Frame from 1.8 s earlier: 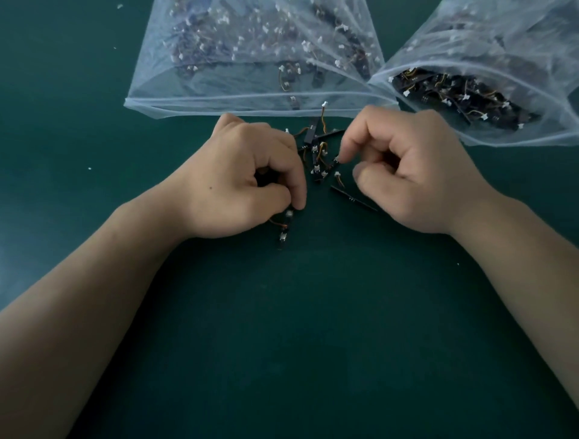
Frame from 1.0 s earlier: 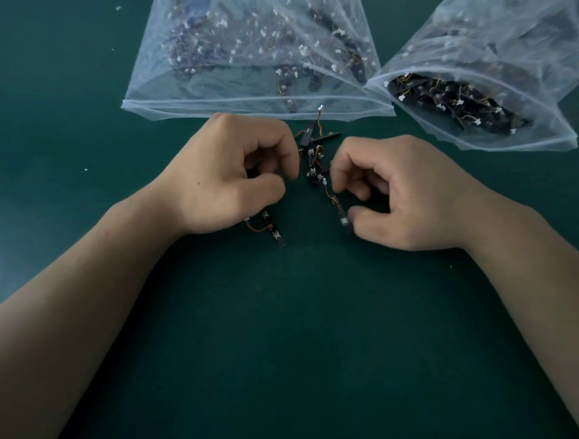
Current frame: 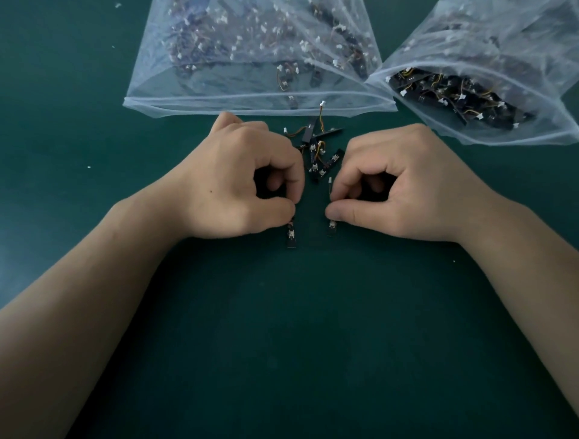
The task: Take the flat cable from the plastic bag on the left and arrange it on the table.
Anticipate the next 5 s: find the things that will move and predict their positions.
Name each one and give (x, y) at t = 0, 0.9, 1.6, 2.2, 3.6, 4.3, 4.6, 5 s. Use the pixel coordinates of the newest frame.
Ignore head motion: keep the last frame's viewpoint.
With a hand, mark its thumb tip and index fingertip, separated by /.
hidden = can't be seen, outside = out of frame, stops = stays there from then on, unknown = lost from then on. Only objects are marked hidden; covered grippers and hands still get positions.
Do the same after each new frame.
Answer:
black flat cable strip with orange wire: (291, 230) (282, 237) stops
black flat cable strip with orange wire: (332, 222) (333, 228) (313, 238) stops
black flat cable strip with orange wire: (330, 163) (330, 163) (330, 163) (326, 168) (362, 222) (341, 244) (340, 240) (343, 235)
left hand: (293, 207)/(293, 205) (291, 215)/(290, 205) (281, 208)/(290, 218) (288, 168)/(315, 162) (291, 154)/(302, 148) (288, 153)/(307, 134) (290, 153)/(311, 145) (296, 157)/(310, 147)
right hand: (326, 213)/(339, 207) (321, 222)/(336, 205) (302, 204)/(322, 204) (336, 161)/(340, 159) (364, 199)/(359, 192) (332, 239)/(334, 216) (331, 235)/(333, 213) (339, 224)/(327, 216)

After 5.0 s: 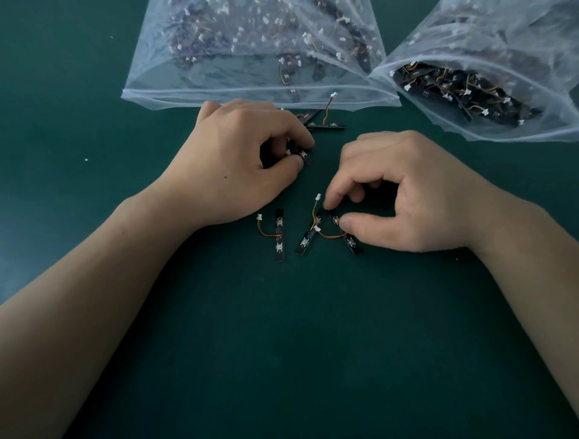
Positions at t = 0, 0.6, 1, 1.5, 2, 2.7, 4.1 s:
black flat cable strip with orange wire: (299, 149) (299, 151) (298, 151) (308, 156) (325, 179) (326, 155) (323, 133)
left hand: (297, 152)/(312, 142) (298, 153)/(313, 143) (297, 152)/(312, 144) (301, 152)/(309, 150) (304, 162)/(313, 156) (303, 122)/(299, 153) (303, 141)/(308, 136)
right hand: (340, 222)/(328, 213) (333, 220)/(308, 216) (337, 218)/(336, 213) (342, 160)/(342, 149) (331, 177)/(327, 161) (341, 134)/(339, 141) (328, 148)/(330, 117)

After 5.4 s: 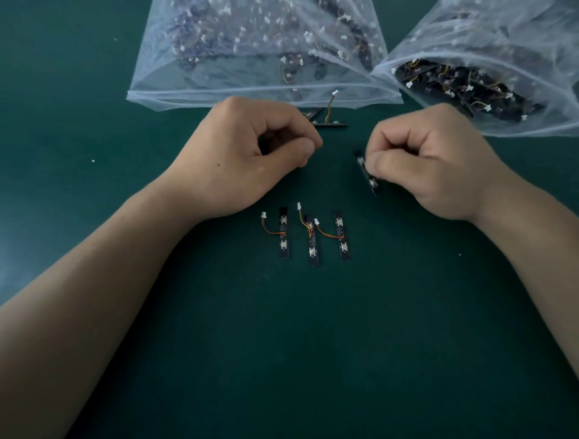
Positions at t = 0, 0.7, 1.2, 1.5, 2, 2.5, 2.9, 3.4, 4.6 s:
black flat cable strip with orange wire: (366, 172) (367, 221) (372, 222) (371, 224) (367, 233) stops
black flat cable strip with orange wire: hidden hidden hidden hidden (294, 125) (292, 125) (335, 130) (336, 155) (406, 217)
left hand: (303, 144)/(313, 145) (291, 128)/(303, 126) (291, 125)/(303, 125) (289, 120)/(299, 120) (280, 110)/(295, 110) (282, 127)/(287, 120) (311, 138)/(316, 135) (324, 171)/(322, 162) (291, 154)/(319, 149)
right hand: (366, 162)/(376, 181) (369, 221)/(360, 209) (366, 220)/(367, 204) (379, 229)/(357, 207) (372, 229)/(361, 209) (368, 194)/(364, 193) (366, 166)/(357, 133) (345, 155)/(348, 158) (390, 196)/(406, 197)

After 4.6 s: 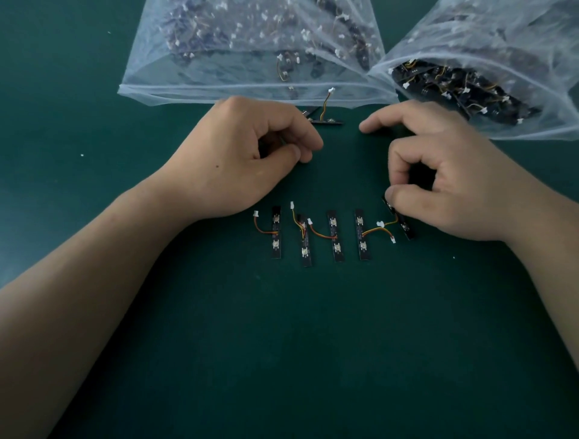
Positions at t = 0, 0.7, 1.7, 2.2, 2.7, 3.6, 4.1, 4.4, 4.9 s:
black flat cable strip with orange wire: (401, 218) (401, 221) (390, 227) stops
black flat cable strip with orange wire: (322, 122) (322, 122) (322, 122) (319, 121) (320, 126) (337, 151) (336, 151) (356, 140) (338, 146)
black flat cable strip with orange wire: (309, 113) (309, 113) (309, 113) (306, 112) (310, 121) (301, 152) (304, 161) (309, 160) hidden
left hand: (285, 152)/(314, 148) (287, 153)/(314, 146) (286, 152)/(315, 147) (285, 130)/(307, 116) (287, 137)/(302, 137) (281, 138)/(303, 136) (293, 153)/(314, 140) (301, 145)/(311, 139) (329, 143)/(325, 115)
right hand: (385, 197)/(401, 198) (393, 211)/(390, 201) (394, 217)/(396, 208) (363, 165)/(339, 119) (357, 175)/(337, 121) (369, 149)/(356, 146) (353, 157)/(347, 148) (371, 134)/(373, 141) (360, 140)/(362, 141)

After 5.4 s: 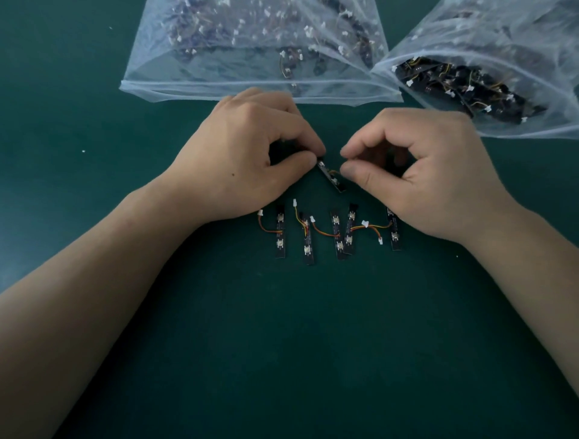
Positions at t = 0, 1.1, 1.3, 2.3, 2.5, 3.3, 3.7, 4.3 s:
black flat cable strip with orange wire: hidden (311, 162) (302, 166) (289, 146) (287, 142) (295, 155) (288, 148) (284, 169)
left hand: (310, 151)/(320, 150) (298, 147)/(305, 147) (282, 140)/(304, 153) (280, 142)/(309, 137) (271, 144)/(307, 138) (287, 155)/(310, 146) (296, 151)/(307, 137) (288, 146)/(303, 133)
right hand: (346, 165)/(350, 158) (350, 151)/(343, 159) (354, 146)/(344, 159) (377, 130)/(351, 129) (384, 140)/(345, 136) (329, 152)/(324, 141) (329, 158)/(326, 144) (334, 168)/(324, 169)

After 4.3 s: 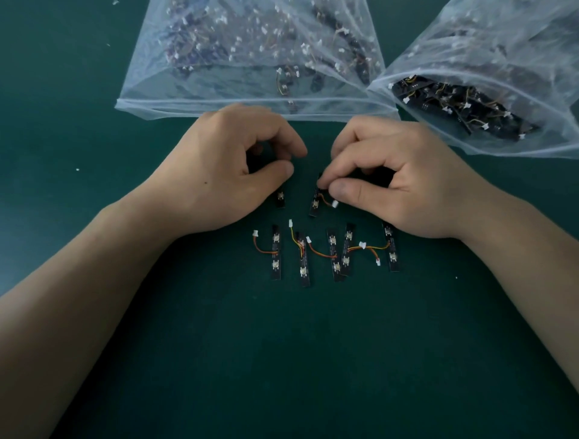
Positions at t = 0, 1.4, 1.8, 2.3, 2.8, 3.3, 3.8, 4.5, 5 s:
black flat cable strip with orange wire: (318, 196) (301, 197) (308, 202) (304, 198) stops
wide clear zip bag of cables: (257, 58) (257, 58) (257, 58) (257, 58) (257, 58) (258, 40) stops
small bunch of black cable strips: hidden hidden hidden hidden hidden hidden (285, 70) (292, 85) (296, 111)
left hand: (284, 164)/(300, 151) (293, 185)/(309, 167) (298, 180)/(309, 164) (298, 174)/(310, 162) (277, 124)/(289, 110) (257, 108)/(260, 86) (286, 84)/(274, 46) (310, 107)/(304, 74) (285, 94)/(306, 97)
right hand: (331, 187)/(321, 187) (339, 187)/(315, 187) (340, 194)/(313, 199) (335, 188)/(307, 192) (333, 156)/(320, 127) (330, 146)/(325, 110) (325, 154)/(319, 113) (324, 153)/(316, 118) (327, 152)/(319, 124)

